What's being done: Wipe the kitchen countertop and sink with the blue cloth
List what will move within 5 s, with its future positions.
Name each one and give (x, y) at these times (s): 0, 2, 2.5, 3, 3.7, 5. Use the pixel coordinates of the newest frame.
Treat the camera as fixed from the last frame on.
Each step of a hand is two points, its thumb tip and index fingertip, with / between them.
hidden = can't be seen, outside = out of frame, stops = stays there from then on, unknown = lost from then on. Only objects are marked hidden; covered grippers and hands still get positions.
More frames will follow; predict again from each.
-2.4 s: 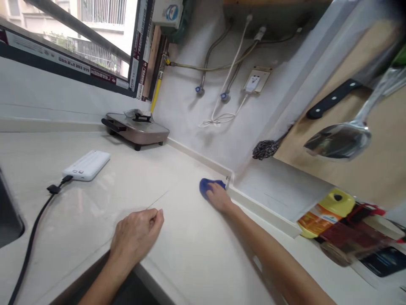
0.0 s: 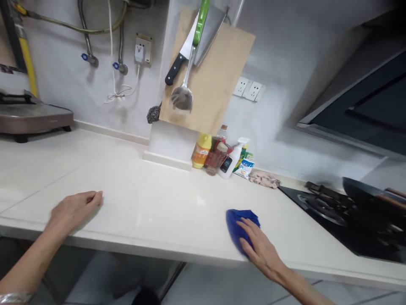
blue cloth: (242, 229) hidden (262, 228) (205, 214) (229, 203) (125, 175)

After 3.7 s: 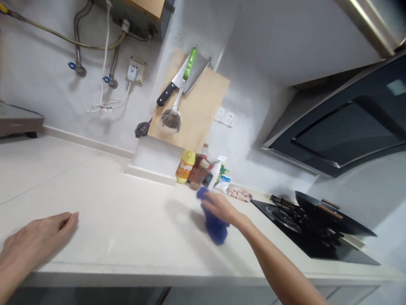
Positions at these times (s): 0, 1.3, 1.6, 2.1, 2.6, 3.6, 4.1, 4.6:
blue cloth: (214, 219) (104, 191) (140, 188) (185, 212) (170, 197) (154, 165) (154, 164) (148, 179)
left hand: (76, 211)/(71, 223) (68, 218)/(71, 224) (68, 218)/(68, 231) (67, 216)/(70, 229) (71, 218)/(74, 230) unknown
right hand: (201, 200)/(199, 200) (107, 186)/(102, 184) (144, 185)/(139, 183) (187, 210)/(186, 205) (167, 197)/(166, 193) (156, 168)/(148, 161) (152, 167)/(152, 155) (145, 184)/(140, 179)

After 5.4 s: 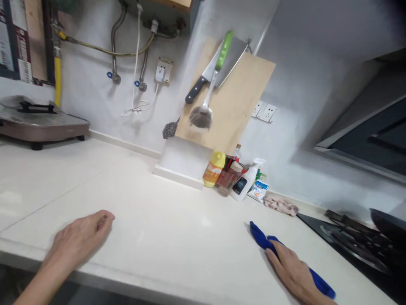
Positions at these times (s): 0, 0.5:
blue cloth: (282, 254) (210, 207)
right hand: (265, 248)/(264, 240) (194, 205)/(198, 200)

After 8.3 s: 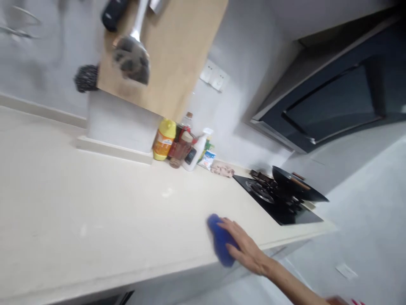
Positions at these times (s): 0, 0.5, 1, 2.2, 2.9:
blue cloth: (221, 239) (75, 214) (84, 171) outside outside
right hand: (225, 243)/(217, 225) (73, 213)/(70, 199) (83, 166)/(86, 161) outside/(9, 277) outside

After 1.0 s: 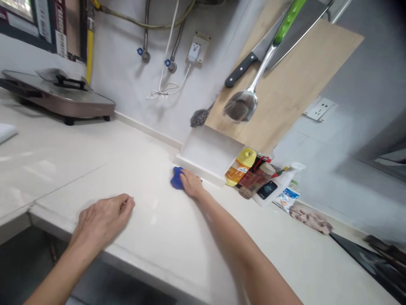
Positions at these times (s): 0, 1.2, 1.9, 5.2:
blue cloth: (180, 179) (173, 274) (116, 167) (249, 285)
left hand: (131, 200)/(128, 211) (74, 185)/(77, 191) (82, 179)/(83, 188) unknown
right hand: (182, 175)/(181, 171) (174, 277)/(167, 246) (114, 163)/(117, 159) (255, 292)/(241, 258)

